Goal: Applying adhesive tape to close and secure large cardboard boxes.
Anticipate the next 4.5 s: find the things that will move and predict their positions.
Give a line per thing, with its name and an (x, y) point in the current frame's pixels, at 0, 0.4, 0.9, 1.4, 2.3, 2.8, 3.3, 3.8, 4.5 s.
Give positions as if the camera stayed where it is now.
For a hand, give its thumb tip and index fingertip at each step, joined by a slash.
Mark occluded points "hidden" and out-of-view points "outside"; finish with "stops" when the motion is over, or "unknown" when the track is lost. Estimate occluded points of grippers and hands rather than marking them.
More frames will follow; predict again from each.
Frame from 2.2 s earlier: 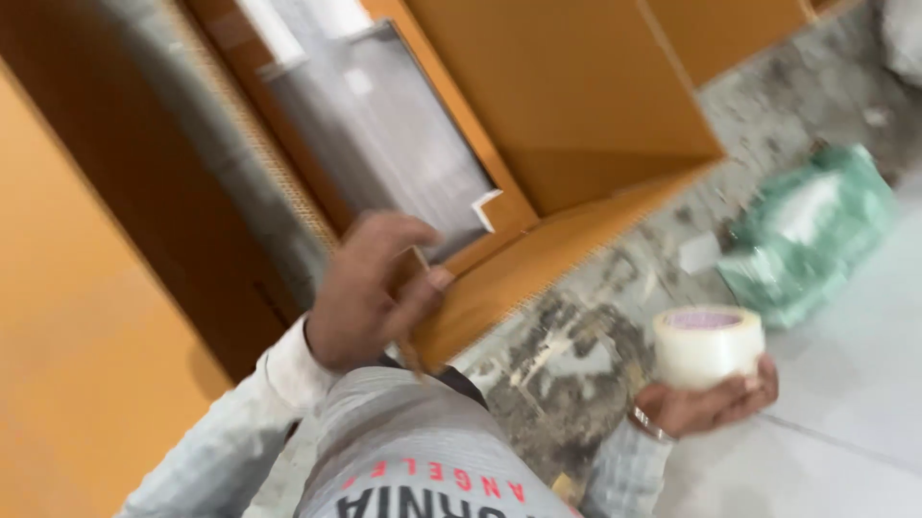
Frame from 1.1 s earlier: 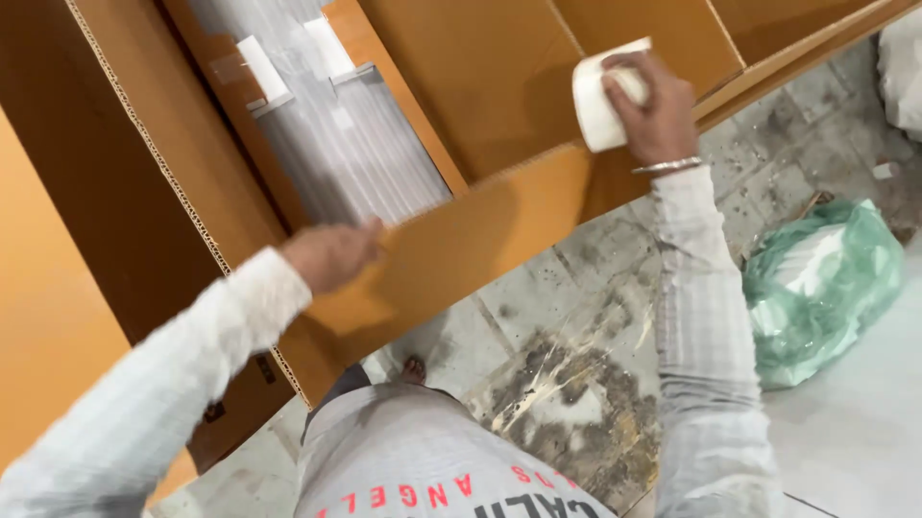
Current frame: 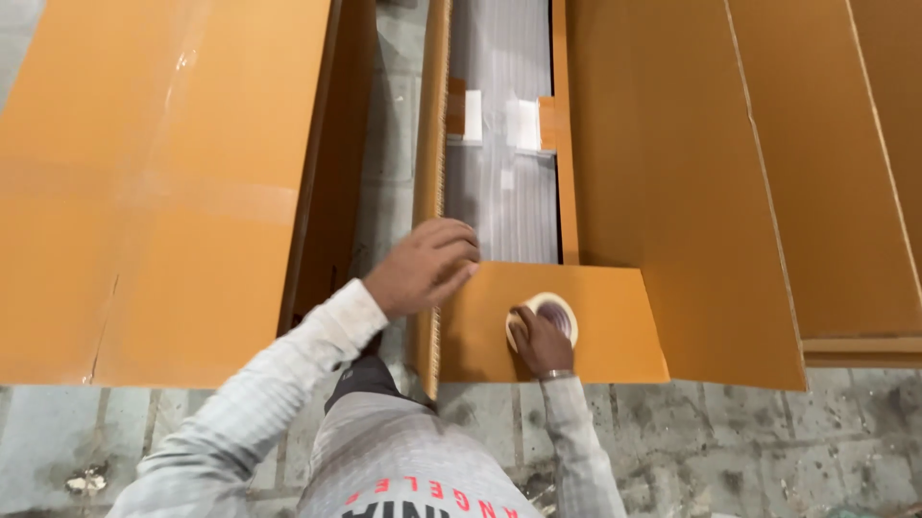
roll of clear packing tape: (543, 324) (539, 322) (530, 333) (528, 330) (530, 331) (590, 476) (480, 297) (488, 297) (511, 280)
long orange cardboard box: (540, 180) (535, 138) (521, 140) (523, 153) (526, 148) (530, 137) (532, 115) (528, 111) (516, 150)
left hand: (475, 270)/(471, 259) (476, 286)/(461, 278) (417, 298)/(428, 248) (410, 302)/(418, 248) (466, 304)/(467, 259) (521, 308)/(519, 289) (538, 317)/(551, 319) unknown
right hand: (511, 325)/(514, 312) (503, 328)/(507, 314) (490, 331)/(497, 323) (488, 326)/(494, 318) (492, 325)/(499, 321) (597, 474)/(603, 479) (451, 270)/(463, 264) (467, 270)/(480, 269) (492, 269)/(504, 267)

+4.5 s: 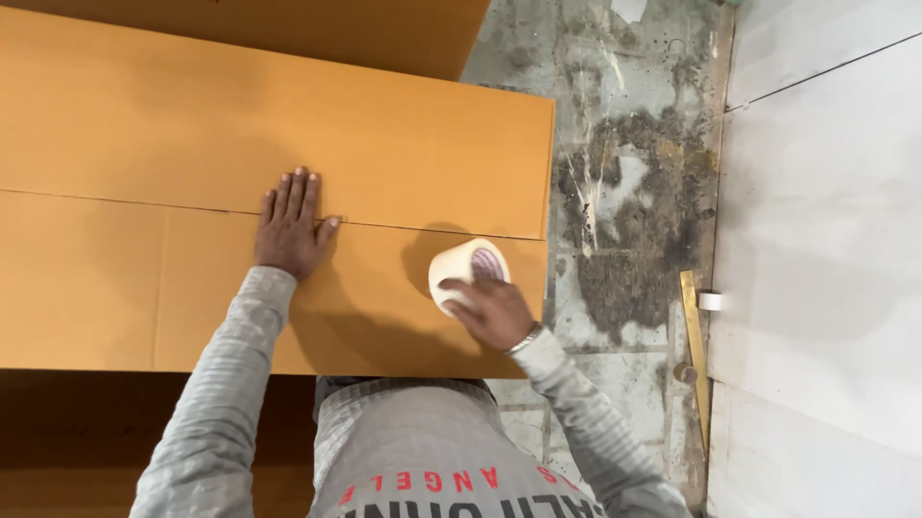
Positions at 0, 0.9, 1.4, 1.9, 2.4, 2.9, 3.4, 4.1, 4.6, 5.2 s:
roll of clear packing tape: (470, 278) (563, 355) (559, 334) (551, 307) (331, 156) (329, 159) (331, 152) (342, 165) (346, 169) (355, 171)
long orange cardboard box: (245, 213) (224, 208) (198, 198) (184, 200) (103, 192) (103, 192) (103, 192) (193, 194) (199, 200) (150, 203)
left hand: (334, 218)/(309, 175) (332, 219)/(307, 168) (333, 218)/(311, 167) (339, 216)/(318, 168) (340, 122)/(340, 121) (370, 37)/(357, 30) (371, 72)/(353, 62) (225, 50)/(210, 21) (153, 178)/(88, 139) (334, 216)/(335, 175)
right hand: (457, 301)/(453, 284) (584, 372)/(590, 362) (567, 343)/(579, 331) (549, 322)/(555, 306) (348, 130)/(367, 101) (317, 173)/(367, 133) (318, 169)/(374, 136) (330, 188)/(347, 170) (337, 178)/(356, 172) (415, 246)/(449, 233)

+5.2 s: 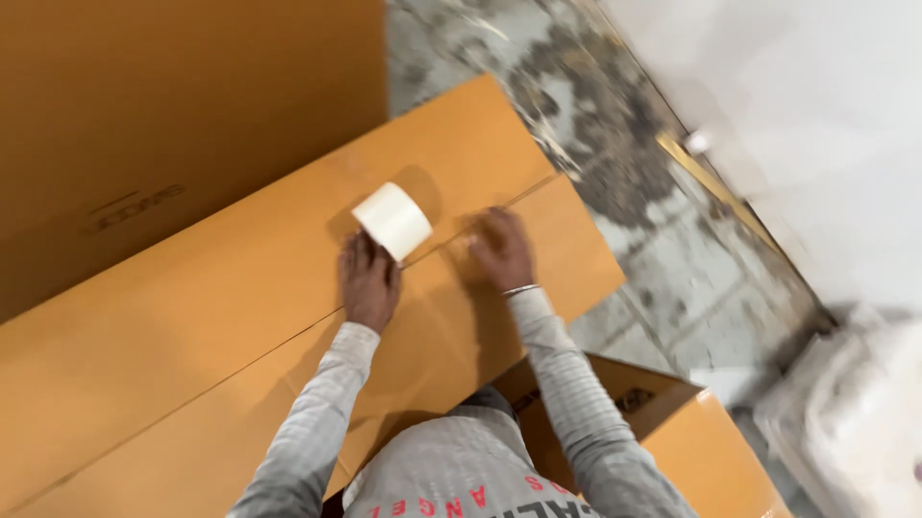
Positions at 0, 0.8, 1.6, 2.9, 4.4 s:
roll of clear packing tape: (392, 222) (392, 222) (392, 222) (392, 222) (468, 322)
long orange cardboard box: (274, 348) (283, 346) (317, 324) (311, 326) (273, 348)
left hand: (402, 266)/(382, 237) (411, 264)/(392, 232) (420, 261)/(400, 232) (429, 261)/(414, 236) (406, 300)/(393, 268)
right hand: (476, 243)/(492, 217) (606, 250)/(610, 251) (528, 123)/(538, 138) (539, 156)/(541, 152) (460, 324)/(468, 304)

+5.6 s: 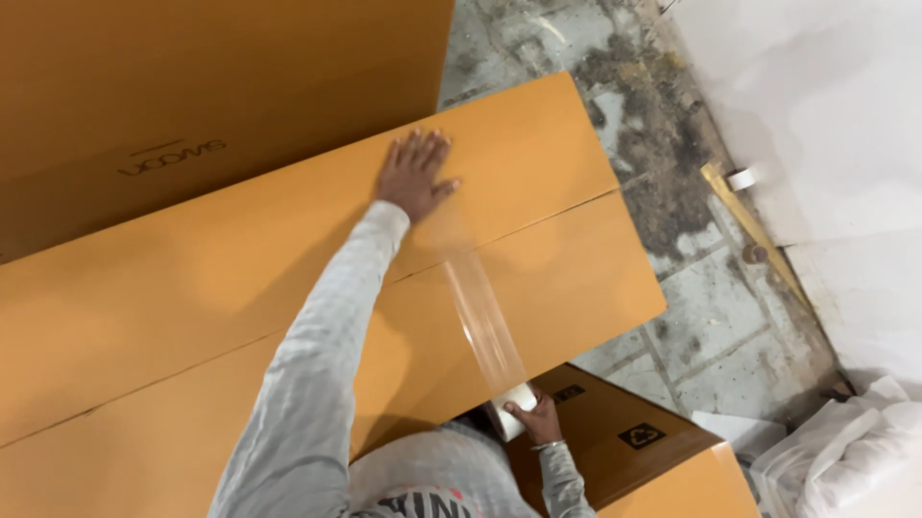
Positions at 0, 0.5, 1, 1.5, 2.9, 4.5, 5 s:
roll of clear packing tape: (513, 411) (517, 407) (513, 462) (543, 456) (498, 405) hidden hidden
left hand: (459, 185)/(446, 139) (513, 394)/(521, 348) (525, 411)/(520, 408) (513, 413)/(515, 402) (504, 366)/(515, 327) (469, 236)/(445, 190) (208, 354)/(143, 341)
right hand: (505, 404)/(511, 382) (505, 398)/(511, 380) (523, 415)/(523, 410) (554, 427)/(554, 412) (502, 383)/(511, 378) unknown

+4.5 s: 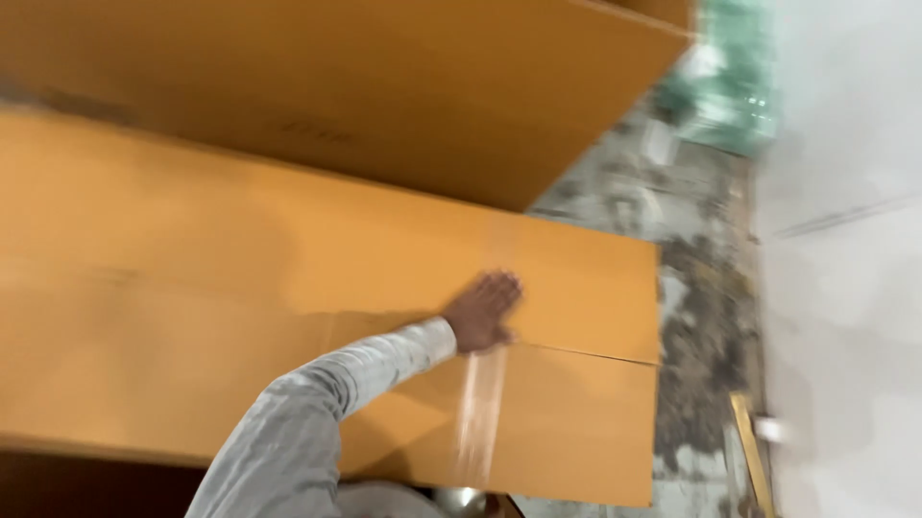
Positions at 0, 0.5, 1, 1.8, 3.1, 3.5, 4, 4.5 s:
left hand: (511, 336)/(513, 285) (243, 302)/(204, 260) (76, 259)/(29, 223) outside (116, 143)/(128, 142) (47, 106)/(101, 114) (42, 113)/(95, 124) outside

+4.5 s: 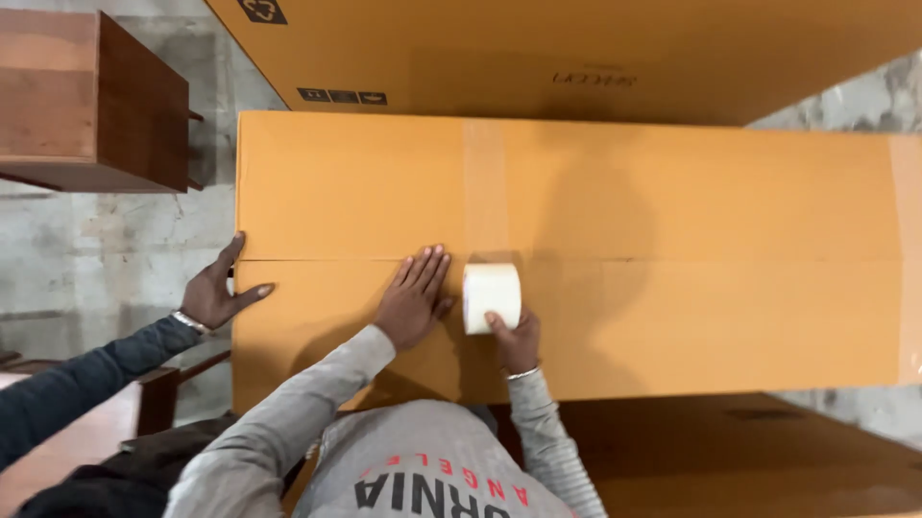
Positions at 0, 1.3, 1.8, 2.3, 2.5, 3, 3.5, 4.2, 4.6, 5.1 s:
roll of clear packing tape: (491, 298) (483, 422) (476, 415) (470, 452) (467, 453) (490, 434) (477, 387) (487, 437) (391, 330) (288, 248)
left hand: (449, 298)/(442, 255) (515, 187)/(513, 139) (498, 389)/(525, 356) (497, 436)/(496, 432) (498, 426)/(495, 422) (517, 388)/(547, 377) (512, 380)/(539, 337) (489, 405)/(502, 367) (328, 254)/(327, 265) (194, 229)/(191, 241)
right hand: (489, 312)/(492, 304) (478, 415)/(485, 402) (473, 410)/(482, 396) (485, 432)/(488, 423) (487, 432)/(485, 428) (509, 442)/(518, 431) (495, 387)/(502, 384) (502, 427)/(500, 403) (394, 330)/(404, 263) (266, 236)/(271, 216)

